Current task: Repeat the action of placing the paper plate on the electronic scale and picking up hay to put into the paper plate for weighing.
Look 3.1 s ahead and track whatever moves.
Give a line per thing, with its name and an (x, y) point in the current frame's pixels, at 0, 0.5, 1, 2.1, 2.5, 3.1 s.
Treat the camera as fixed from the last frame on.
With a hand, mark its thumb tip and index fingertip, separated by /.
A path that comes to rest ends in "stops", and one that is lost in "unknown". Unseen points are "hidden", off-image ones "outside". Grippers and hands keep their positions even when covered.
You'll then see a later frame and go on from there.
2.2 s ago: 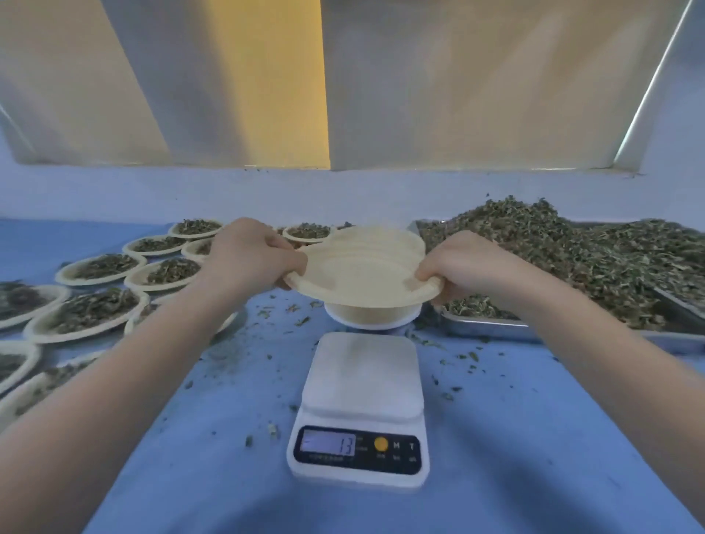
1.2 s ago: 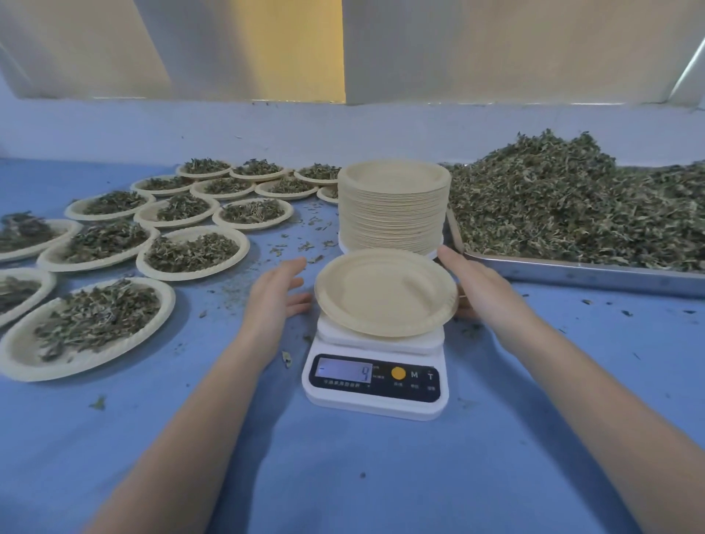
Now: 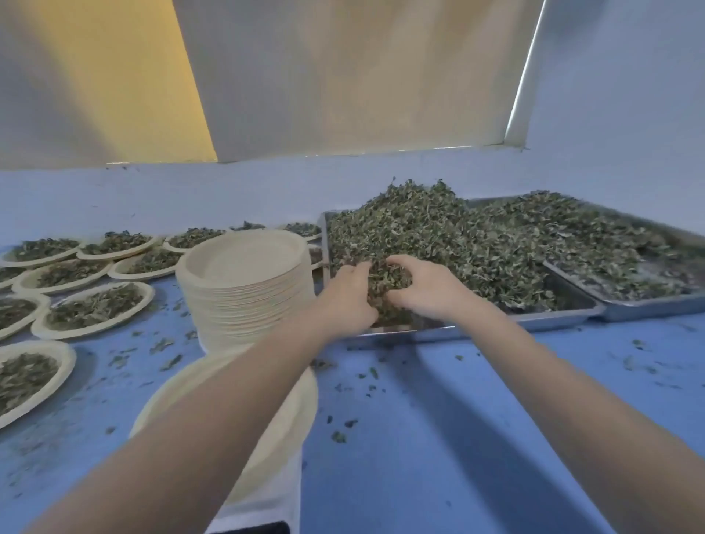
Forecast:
handful of hay: (382, 286) (385, 302) (390, 310) (234, 376) (226, 417) (226, 417)
left hand: (370, 308)/(370, 265) (369, 319)/(361, 272) (366, 334)/(366, 298) (218, 417)/(234, 358) (183, 389)/(199, 340) (215, 381)/(218, 342)
right hand: (387, 294)/(384, 258) (409, 288)/(374, 284) (404, 332)/(390, 292) (240, 409)/(223, 358) (206, 385)/(214, 340) (212, 364)/(204, 356)

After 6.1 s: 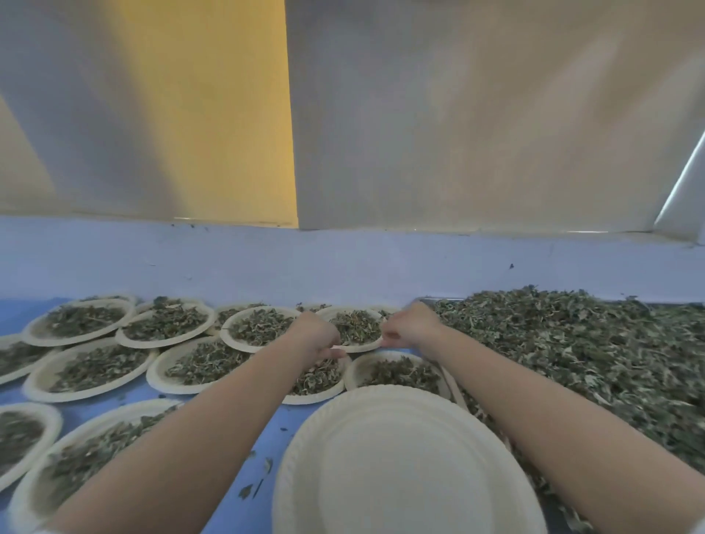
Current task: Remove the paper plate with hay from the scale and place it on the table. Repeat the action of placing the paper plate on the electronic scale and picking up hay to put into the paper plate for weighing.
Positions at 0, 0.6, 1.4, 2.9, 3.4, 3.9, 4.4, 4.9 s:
beige paper plate: (405, 473) (395, 475) (413, 443) outside outside stops
left hand: (345, 324)/(346, 331) (320, 478)/(290, 491) (246, 462)/(261, 491) outside unknown
right hand: (377, 320)/(383, 332) (467, 456)/(513, 466) (556, 411)/(574, 448) outside unknown

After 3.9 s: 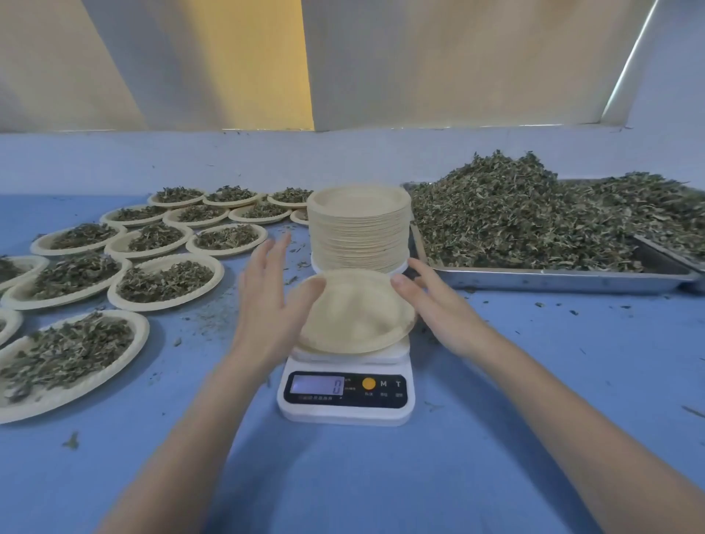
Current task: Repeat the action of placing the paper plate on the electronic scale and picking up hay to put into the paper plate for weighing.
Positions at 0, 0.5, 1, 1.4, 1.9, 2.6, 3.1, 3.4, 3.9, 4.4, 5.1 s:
handful of hay: hidden hidden (489, 206) (494, 205) (431, 217) (360, 299) (360, 299) (360, 299) (357, 290) (356, 301) (362, 311)
left hand: (320, 276)/(292, 228) (476, 246)/(476, 220) (472, 231)/(470, 172) (485, 223)/(479, 170) (439, 247)/(425, 205) (306, 271)/(337, 259) (329, 269)/(345, 257) (312, 274)/(311, 248) (311, 250)/(313, 255) (304, 256)/(294, 258) (283, 262)/(276, 261)
right hand: (396, 271)/(404, 249) (507, 247)/(512, 214) (492, 221)/(503, 186) (503, 185)/(503, 178) (416, 195)/(413, 185) (342, 234)/(358, 257) (342, 245)/(336, 259) (372, 281)/(370, 243) (399, 246)/(390, 236) (394, 247)/(388, 239) (410, 250)/(398, 245)

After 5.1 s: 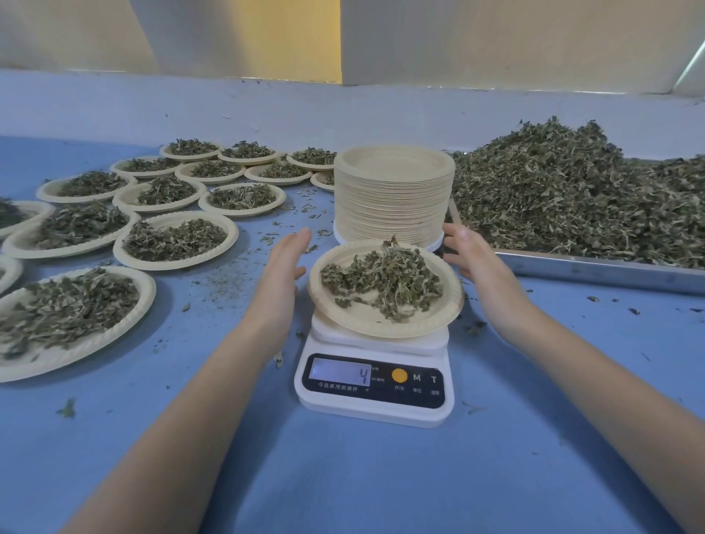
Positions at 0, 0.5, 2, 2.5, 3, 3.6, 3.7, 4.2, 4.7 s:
beige paper plate: (386, 288) (386, 288) (386, 288) (386, 288) (386, 288) (386, 288) (386, 288) (386, 288) (371, 273)
handful of hay: (384, 279) (384, 279) (384, 279) (384, 279) (384, 279) (384, 279) (384, 279) (384, 279) (366, 274)
handful of hay: hidden hidden (524, 239) (533, 203) (406, 190) (383, 272) (383, 272) (383, 272) (368, 256)
left hand: (305, 230)/(296, 228) (316, 228)/(297, 225) (498, 248)/(513, 216) (528, 231)/(516, 178) (407, 231)/(404, 184) (362, 231)/(390, 204) (355, 230)/(384, 203) (330, 245)/(339, 211) (307, 247)/(303, 226)
right hand: (460, 226)/(437, 219) (454, 232)/(434, 222) (532, 259)/(520, 229) (528, 209)/(524, 190) (393, 216)/(381, 188) (394, 274)/(384, 198) (391, 269)/(380, 199) (415, 294)/(401, 221) (416, 324)/(421, 201)

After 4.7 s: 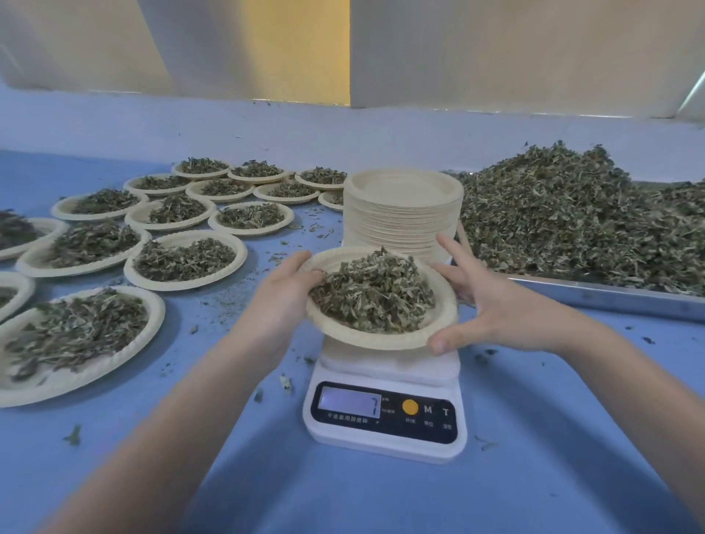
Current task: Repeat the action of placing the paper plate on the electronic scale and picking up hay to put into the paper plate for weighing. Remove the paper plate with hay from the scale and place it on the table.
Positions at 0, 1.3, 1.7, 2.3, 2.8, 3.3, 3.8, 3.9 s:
beige paper plate: (379, 297) (173, 163) (166, 182) (160, 185) stops
beige paper plate: (403, 189) (403, 189) (403, 189) (403, 189) (403, 189) (396, 195) (404, 172) (407, 167)
handful of hay: (374, 298) (170, 160) (163, 179) stops
handful of hay: (378, 282) (168, 150) (163, 172) (163, 176) stops
left hand: (316, 271)/(312, 248) (128, 165)/(128, 163) (131, 194)/(133, 197) (149, 159)/(154, 157) (289, 131)/(297, 133) (345, 187)/(351, 181) (346, 162)/(356, 152) (348, 158)/(357, 155)
right hand: (427, 355)/(430, 227) (202, 162)/(203, 167) (198, 181)/(201, 186) (174, 153)/(174, 154) (310, 135)/(310, 149) (447, 188)/(451, 189) (463, 161)/(452, 165) (469, 155)/(458, 163)

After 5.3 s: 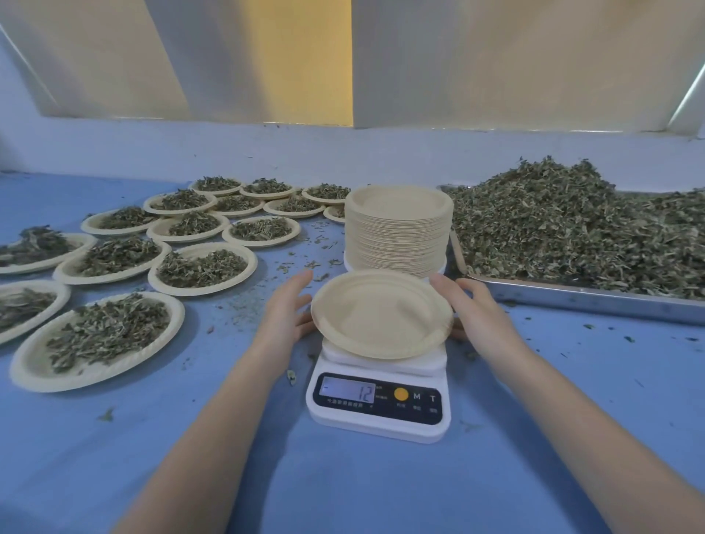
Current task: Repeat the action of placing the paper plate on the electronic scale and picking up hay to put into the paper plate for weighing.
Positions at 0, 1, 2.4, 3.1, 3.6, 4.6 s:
handful of hay: hidden hidden hidden (532, 273) (528, 274) (432, 227)
left hand: (312, 272)/(310, 277) (352, 275)/(305, 242) (462, 264)/(461, 214) (513, 287)/(509, 258) (511, 291)/(511, 252) (414, 245)/(418, 233)
right hand: (432, 271)/(447, 275) (416, 344)/(444, 266) (452, 256)/(459, 229) (558, 269)/(536, 259) (541, 291)/(529, 252) (417, 246)/(421, 227)

